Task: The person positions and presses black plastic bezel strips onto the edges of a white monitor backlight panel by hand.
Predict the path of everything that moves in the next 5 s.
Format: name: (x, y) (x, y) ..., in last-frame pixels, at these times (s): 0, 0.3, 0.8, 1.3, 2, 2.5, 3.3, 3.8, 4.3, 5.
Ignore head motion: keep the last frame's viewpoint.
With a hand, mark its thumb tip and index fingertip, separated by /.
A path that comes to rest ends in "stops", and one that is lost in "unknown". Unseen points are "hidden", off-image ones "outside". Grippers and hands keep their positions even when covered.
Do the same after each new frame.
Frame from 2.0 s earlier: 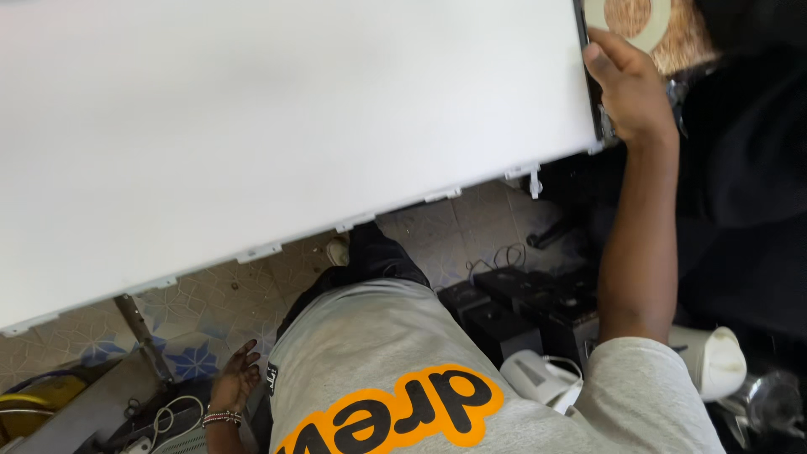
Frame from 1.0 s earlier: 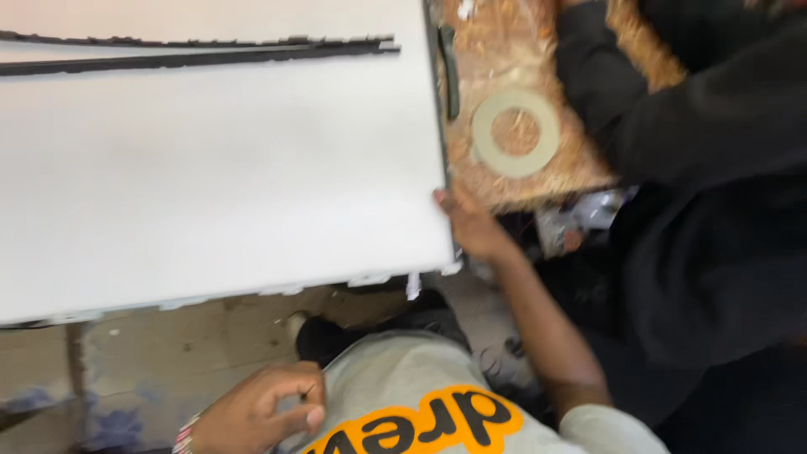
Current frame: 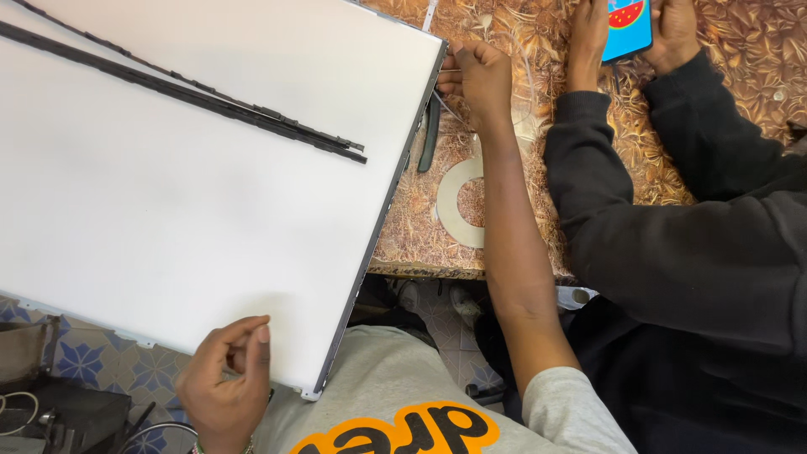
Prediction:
left hand: (260, 331)/(262, 322) (241, 322)/(240, 315) (260, 313)/(262, 307) (263, 310)/(264, 304) stops
right hand: (454, 42)/(448, 55) (451, 44)/(439, 30) (436, 43)/(435, 63) (439, 42)/(437, 64) (454, 32)/(440, 59) (447, 39)/(447, 56) (446, 49)/(439, 44) (446, 49)/(437, 28) stops

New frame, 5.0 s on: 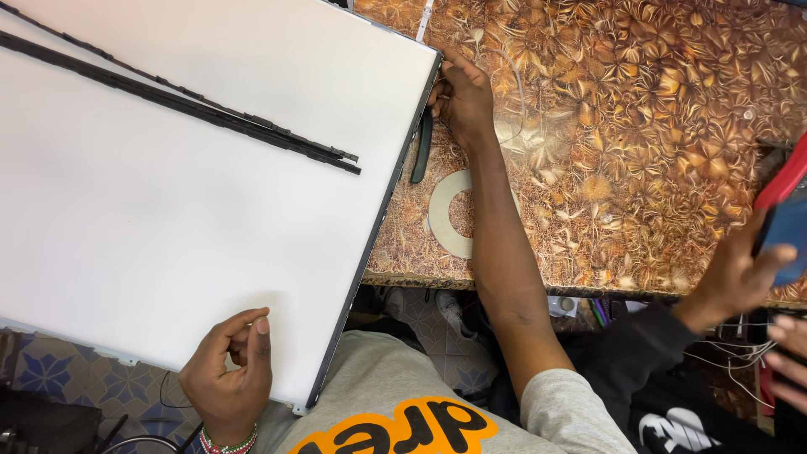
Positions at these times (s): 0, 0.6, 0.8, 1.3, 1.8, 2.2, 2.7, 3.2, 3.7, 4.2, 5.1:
left hand: (259, 322)/(260, 313) (259, 321)/(259, 313) (259, 320)/(259, 312) (258, 319)/(259, 313) (271, 321)/(269, 311) (196, 359)/(197, 348) (155, 371)/(167, 364) (292, 402)/(305, 414) (310, 380)/(261, 409) (318, 372)/(284, 409) (330, 354)/(319, 390)
right hand: (444, 65)/(434, 45) (444, 65)/(432, 45) (442, 66)/(433, 45) (442, 54)/(435, 48) (428, 59)/(420, 70) (415, 125)/(408, 86) (418, 126)/(412, 119) (415, 133)/(412, 141) (418, 129)/(418, 135) (419, 122)/(421, 129) (399, 164)/(410, 177)

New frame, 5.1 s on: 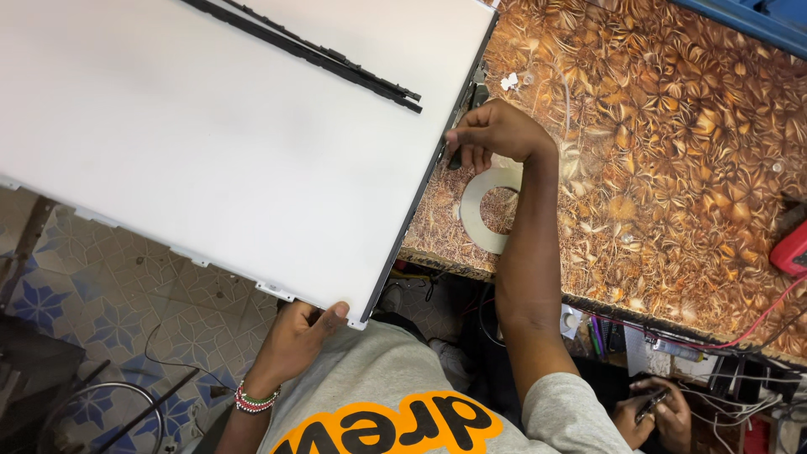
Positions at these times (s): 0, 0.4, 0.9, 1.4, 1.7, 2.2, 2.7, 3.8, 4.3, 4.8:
short black bezel strip: (290, 42) (290, 42) (290, 42) (290, 42) (290, 42) (290, 42) outside outside outside (177, 84)
long notched black bezel strip: (309, 45) (309, 45) outside outside outside outside outside outside outside hidden
long black bezel strip: (284, 45) (284, 45) (284, 45) (284, 45) (284, 45) (284, 45) (284, 45) outside outside hidden
left hand: (347, 305)/(328, 339) (254, 325)/(283, 321) outside/(7, 319) outside outside outside outside outside outside outside
right hand: (446, 138)/(452, 154) (437, 84)/(433, 112) (157, 1)/outside outside outside outside outside outside outside (32, 56)/(52, 16)

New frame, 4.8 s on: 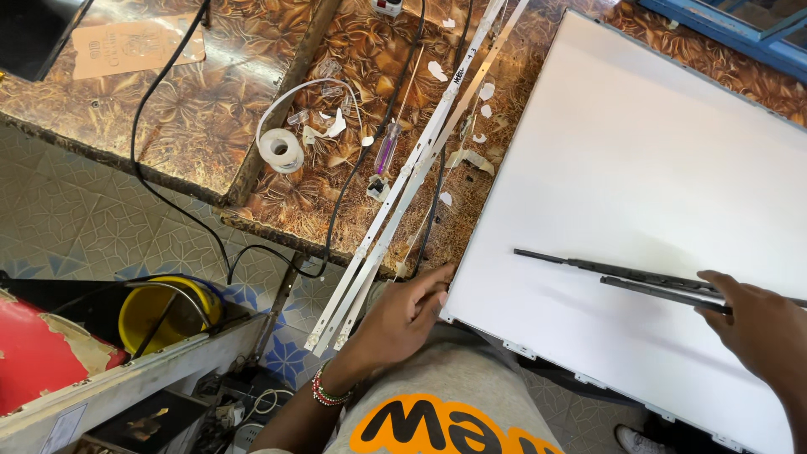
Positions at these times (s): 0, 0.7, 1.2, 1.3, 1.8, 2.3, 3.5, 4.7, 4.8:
short black bezel strip: (744, 311) (657, 159) (588, 147) (570, 143) (605, 147) (583, 163) (565, 166) (539, 160) (537, 159)
left hand: (447, 296)/(454, 265) (581, 393)/(596, 315) (521, 324)/(536, 304) (513, 311)/(524, 289) (499, 340)/(507, 326) (470, 338)/(479, 319) (465, 333)/(476, 308) (451, 286)/(463, 266) (449, 283)/(458, 262)
right hand: (701, 312)/(706, 275) (621, 106)/(590, 134) (586, 150)/(567, 134) (545, 197)/(529, 183) (579, 190)/(560, 176) (562, 197)/(543, 187) (560, 191)/(535, 184) (529, 168)/(526, 173) (525, 168)/(522, 174)

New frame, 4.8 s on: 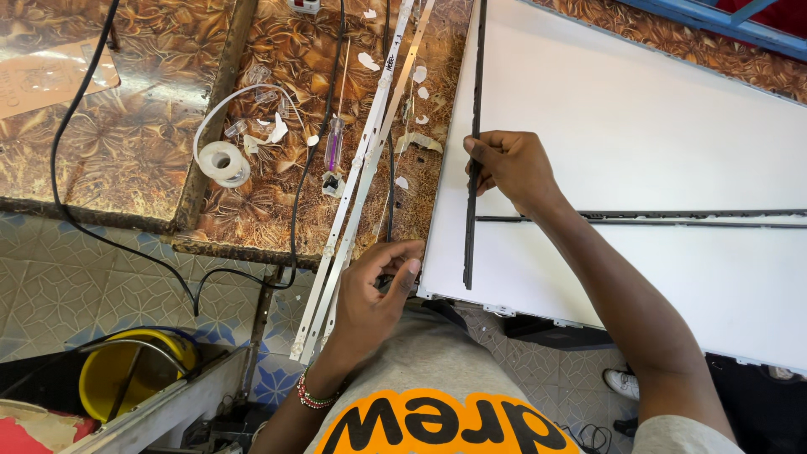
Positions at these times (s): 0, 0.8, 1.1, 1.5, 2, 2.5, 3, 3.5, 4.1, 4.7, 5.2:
short black bezel strip: (475, 134) (455, 139) (450, 139) (450, 141) (447, 170) (444, 173) (446, 171) (449, 169) (460, 143) stops
left hand: (415, 261)/(420, 241) (433, 271)/(426, 243) (432, 275)/(422, 240) (440, 282)/(422, 242) (444, 302)/(429, 245) (439, 299)/(431, 248) (429, 290)/(433, 256) (430, 279)/(447, 280) (434, 258)/(438, 262) (442, 208)/(442, 200) (439, 205)/(438, 191)
right hand: (466, 143)/(465, 149) (448, 159)/(454, 145) (437, 160)/(458, 137) (441, 174)/(466, 136) (458, 251)/(433, 248) (446, 239)/(431, 241) (441, 238)/(428, 237) (433, 239)/(434, 229) (465, 178)/(450, 160) (457, 164)/(452, 158) (456, 164)/(448, 159)

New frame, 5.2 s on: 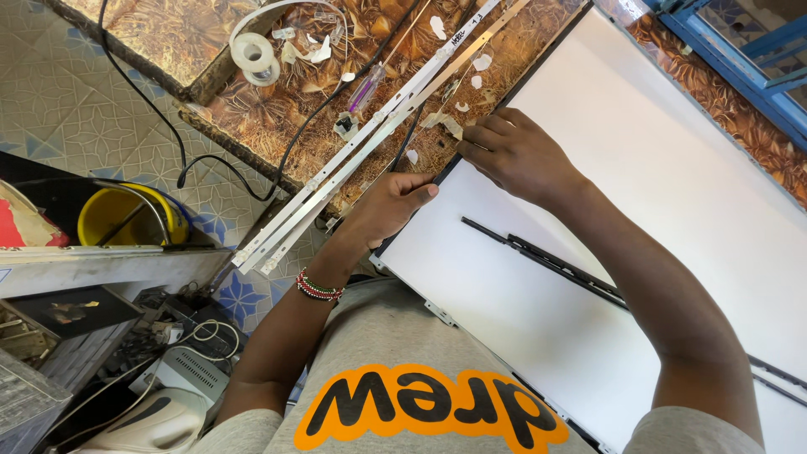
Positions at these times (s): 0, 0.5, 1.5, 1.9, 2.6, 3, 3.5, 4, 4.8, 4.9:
left hand: (430, 185)/(439, 173) (434, 182)/(444, 174) (451, 157)/(456, 171) (485, 141)/(481, 153) (491, 129)/(487, 148) (493, 126)/(489, 138) (489, 121)/(485, 120) (485, 121)/(494, 138) (483, 118)/(479, 123) (482, 119)/(473, 131)
right hand: (465, 154)/(462, 146) (459, 221)/(447, 200) (534, 370)/(545, 348) (544, 275)/(572, 266) (502, 109)/(493, 105) (498, 113)/(493, 102) (500, 116)/(492, 107) (487, 113)/(482, 115) (520, 25)/(510, 32) (542, 11)/(534, 15)

